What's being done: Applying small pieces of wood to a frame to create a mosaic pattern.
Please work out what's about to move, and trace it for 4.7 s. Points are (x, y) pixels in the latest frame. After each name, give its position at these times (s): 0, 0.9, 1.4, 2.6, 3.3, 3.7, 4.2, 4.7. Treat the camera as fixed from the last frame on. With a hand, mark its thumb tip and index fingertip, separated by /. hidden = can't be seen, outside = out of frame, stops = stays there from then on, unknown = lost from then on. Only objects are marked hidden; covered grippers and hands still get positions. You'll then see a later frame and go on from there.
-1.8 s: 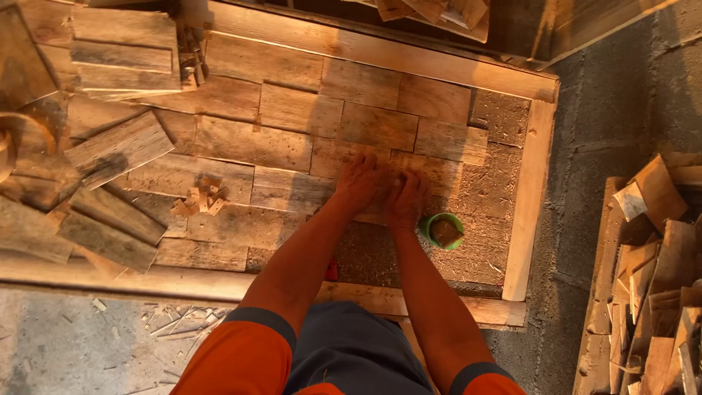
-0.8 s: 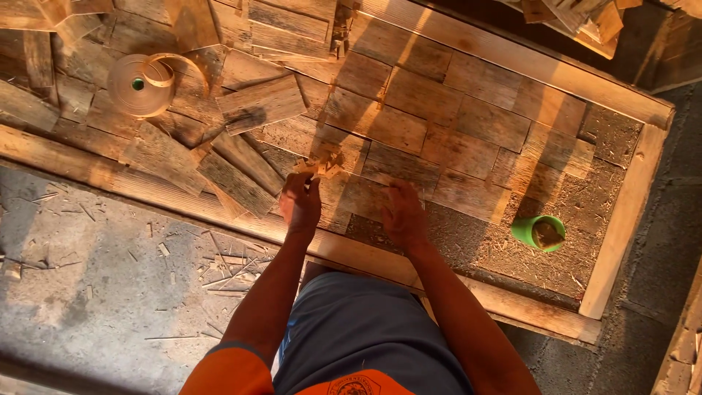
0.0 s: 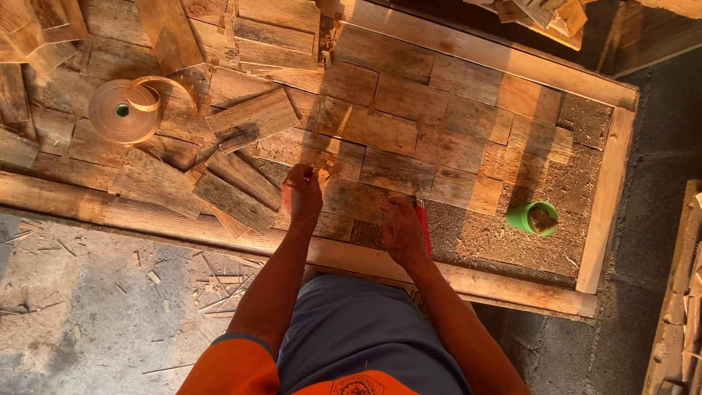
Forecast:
small brown paper tape piece: (320, 173) (438, 205) (508, 223) (542, 225) (539, 231) (548, 228) (545, 226) (543, 225)
left hand: (314, 173)/(310, 167) (434, 201)/(437, 197) (502, 220)/(509, 216) (547, 221)/(548, 212) (544, 222)/(520, 199) (545, 214)/(524, 195) (549, 219)/(546, 205) (538, 218)/(540, 199)
right hand: (379, 223)/(383, 207) (447, 208)/(444, 205) (524, 224)/(509, 217) (545, 229)/(553, 230) (544, 229)/(552, 233) (558, 235)/(568, 234) (550, 230)/(562, 226) (553, 223)/(570, 224)

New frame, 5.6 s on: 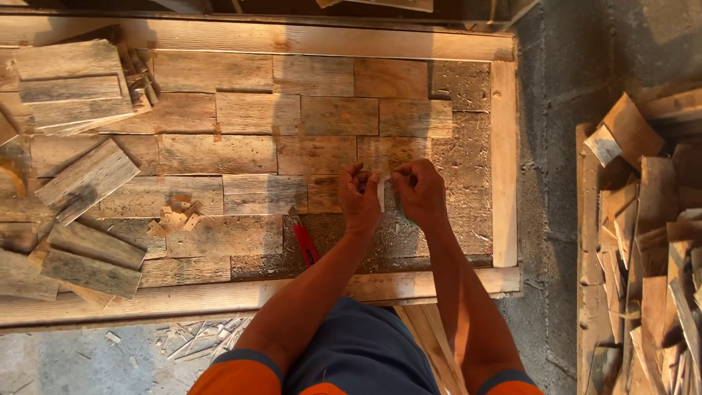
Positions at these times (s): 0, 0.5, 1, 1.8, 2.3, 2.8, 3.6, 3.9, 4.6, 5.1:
small brown paper tape piece: (385, 179) (360, 127) (354, 124) (351, 124) (352, 122) hidden hidden hidden hidden hidden
left hand: (375, 176)/(362, 165) (342, 165)/(349, 148) (344, 155)/(350, 131) (347, 149)/(349, 121) (346, 148)/(348, 124) (332, 148)/(326, 108) (299, 184)/(294, 166) (285, 256)/(281, 246) (245, 350)/(237, 355) (164, 270)/(163, 265)
right hand: (395, 174)/(400, 173) (364, 131)/(368, 131) (354, 117)/(358, 117) (349, 114)/(355, 109) (349, 109)/(355, 106) (360, 73)/(348, 88) (388, 89)/(370, 100) (361, 125)/(351, 138) (355, 140)/(352, 143) (277, 276)/(279, 268)

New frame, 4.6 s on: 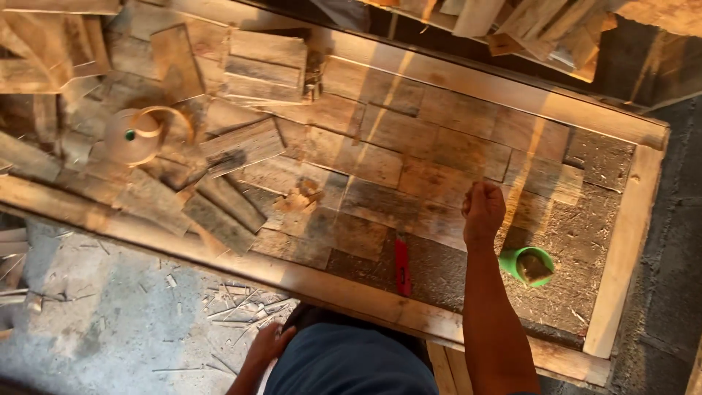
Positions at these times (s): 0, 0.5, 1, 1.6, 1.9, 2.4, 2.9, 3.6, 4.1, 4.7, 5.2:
small brown paper tape piece: hidden hidden (273, 215) (272, 247) (340, 292) (414, 303) (497, 288) (524, 281) stops
left hand: (293, 330)/(283, 331) (276, 234)/(275, 229) (277, 222)/(272, 209) (278, 243)/(278, 249) (326, 299)/(324, 299) (405, 310)/(405, 308) (493, 288)/(496, 276) (522, 276)/(502, 244) (522, 268)/(490, 241) (523, 275)/(520, 254) (516, 276)/(517, 253)
right hand: (480, 184)/(475, 185) (368, 276)/(372, 270) (358, 295)/(362, 288) (343, 296)/(346, 288) (357, 284)/(348, 281) (425, 301)/(423, 299) (498, 291)/(499, 291) (525, 280)/(541, 287) (529, 289)/(546, 295) (535, 289)/(552, 289) (537, 284)/(557, 288)

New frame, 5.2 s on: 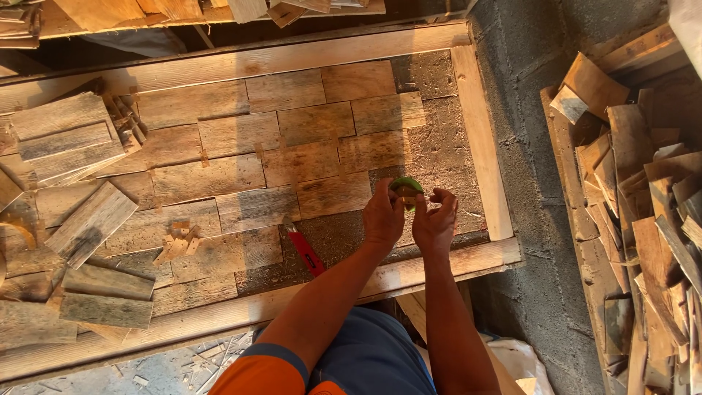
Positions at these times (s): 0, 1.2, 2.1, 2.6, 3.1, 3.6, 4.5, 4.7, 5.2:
small brown paper tape piece: (409, 201) (320, 142) (258, 93) (253, 97) (252, 92) (249, 93) (246, 94) (248, 97) hidden
left hand: (401, 200)/(390, 180) (314, 143)/(301, 138) (258, 130)/(259, 112) (258, 128)/(255, 99) (258, 126)/(253, 97) (257, 128)/(253, 100) (252, 127)/(252, 108) (256, 133)/(255, 113) (207, 215)/(205, 213)
right hand: (419, 196)/(437, 190) (328, 131)/(332, 132) (263, 93)/(269, 92) (264, 95)/(268, 93) (262, 91)/(267, 85) (255, 88)/(267, 84) (252, 99)/(259, 81) (258, 102)/(260, 83) (262, 119)/(261, 98)

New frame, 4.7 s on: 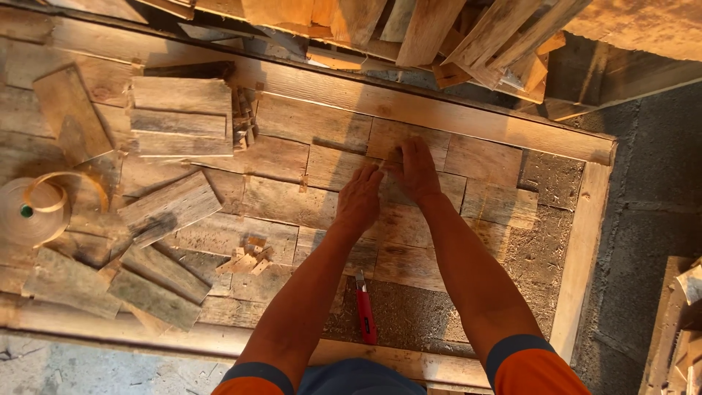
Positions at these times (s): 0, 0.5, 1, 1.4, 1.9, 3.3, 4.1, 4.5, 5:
small brown paper tape piece: (385, 163) hidden hidden hidden hidden (379, 146) stops
small brown paper tape piece: hidden hidden hidden (253, 279) (363, 320) (488, 303) (493, 305) (491, 309) (481, 294)
left hand: (373, 195)/(380, 175) (297, 262)/(294, 257) (253, 277)/(254, 274) (256, 279)/(256, 280) (360, 322)/(360, 316) (487, 291)/(453, 264) (484, 304)/(478, 284) (482, 303)/(477, 286) (476, 294)/(469, 279)
right hand: (386, 164)/(398, 147) (392, 193)/(400, 173) (384, 292)/(387, 272) (382, 315)/(385, 296) (378, 331)/(378, 313) (497, 311)/(513, 309) (503, 316)/(517, 310) (505, 313)/(520, 308) (505, 300)/(517, 296)

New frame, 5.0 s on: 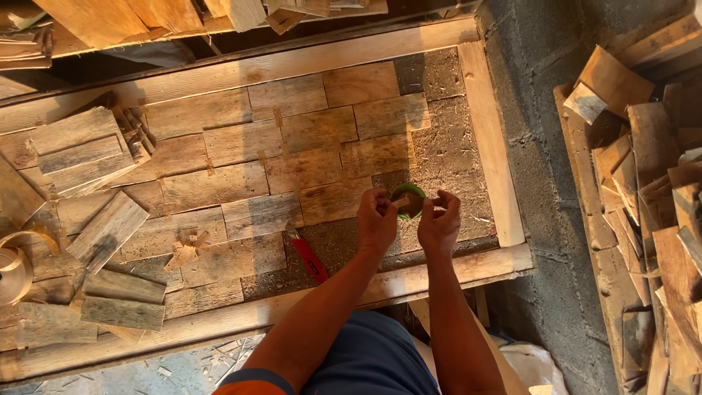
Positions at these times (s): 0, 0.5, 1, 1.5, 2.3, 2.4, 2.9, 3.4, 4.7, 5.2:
small brown paper tape piece: (403, 203) (394, 170) (422, 124) (420, 125) (417, 124) (418, 123) (360, 98) (355, 97) (349, 90) (348, 90)
left hand: (397, 205)/(386, 194) (392, 171)/(384, 164) (348, 155)/(358, 131) (350, 153)/(363, 129) (354, 152)/(363, 119) (355, 152)/(361, 117) (358, 149)/(360, 114) (357, 149)/(359, 109) (356, 147)/(360, 111) (354, 140)/(360, 108)
right hand: (426, 200)/(440, 192) (401, 168)/(402, 166) (423, 124)/(428, 118) (423, 126)/(428, 115) (422, 125)/(426, 119) (423, 123)/(425, 123) (362, 95)/(364, 95) (351, 92)/(354, 94) (346, 84)/(356, 77) (345, 86)/(356, 77)

